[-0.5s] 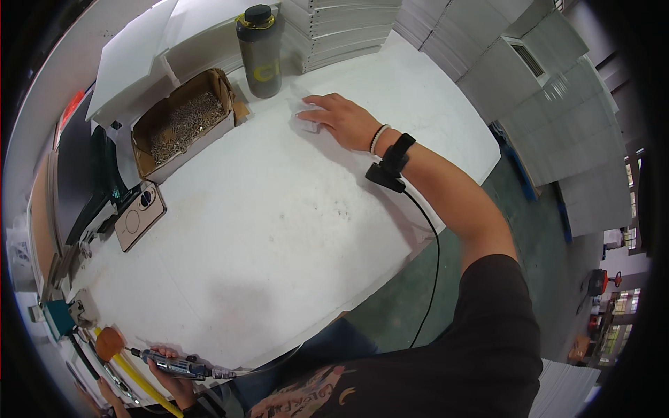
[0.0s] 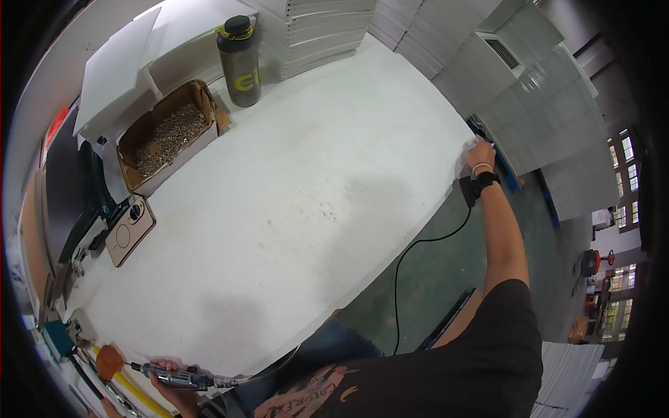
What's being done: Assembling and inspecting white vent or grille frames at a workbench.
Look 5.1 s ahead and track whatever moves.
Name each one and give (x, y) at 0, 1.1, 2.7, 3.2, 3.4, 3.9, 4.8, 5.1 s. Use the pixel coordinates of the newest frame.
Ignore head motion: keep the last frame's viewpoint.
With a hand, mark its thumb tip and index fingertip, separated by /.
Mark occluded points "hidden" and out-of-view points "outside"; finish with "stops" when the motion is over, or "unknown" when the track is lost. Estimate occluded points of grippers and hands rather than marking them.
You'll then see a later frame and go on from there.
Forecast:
blue and silver pneumatic screwdriver: (181, 379) (201, 325) (191, 330) stops
crumpled white paper: (469, 149) (344, 291) outside (246, 417) (231, 407) (208, 391) (234, 356) (223, 346)
left hand: (148, 368)/(155, 360) (160, 311)/(169, 303) outside/(189, 407) (248, 417)/(223, 413) (236, 407)/(222, 399) (205, 389)/(210, 387) (233, 352)/(241, 353) (222, 342)/(226, 342)
right hand: (473, 147)/(474, 139) (354, 289)/(340, 262) (218, 409)/(208, 404) (231, 411)/(227, 412) (228, 405)/(231, 408) (241, 380)/(243, 386) (239, 376)/(241, 379) (237, 376)/(239, 377)

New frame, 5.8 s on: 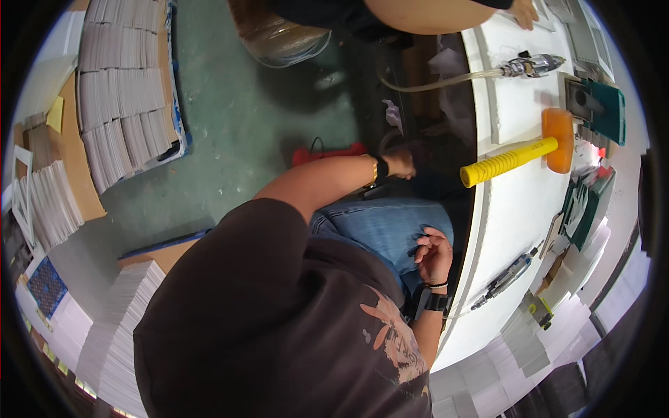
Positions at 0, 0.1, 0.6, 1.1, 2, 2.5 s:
blue and silver pneumatic screwdriver: (507, 277) (507, 277) (507, 277) (501, 261) (492, 287) (480, 331)
left hand: (413, 174)/(416, 171) (416, 177)/(409, 179) (417, 216)/(424, 208) (510, 209)/(528, 199) (483, 176)/(519, 151) (491, 262)/(506, 259)
right hand: (434, 239)/(425, 230) (433, 241)/(426, 233) (497, 294)/(514, 292) (487, 274)/(502, 272) (481, 299)/(488, 296) (469, 332)/(474, 337)

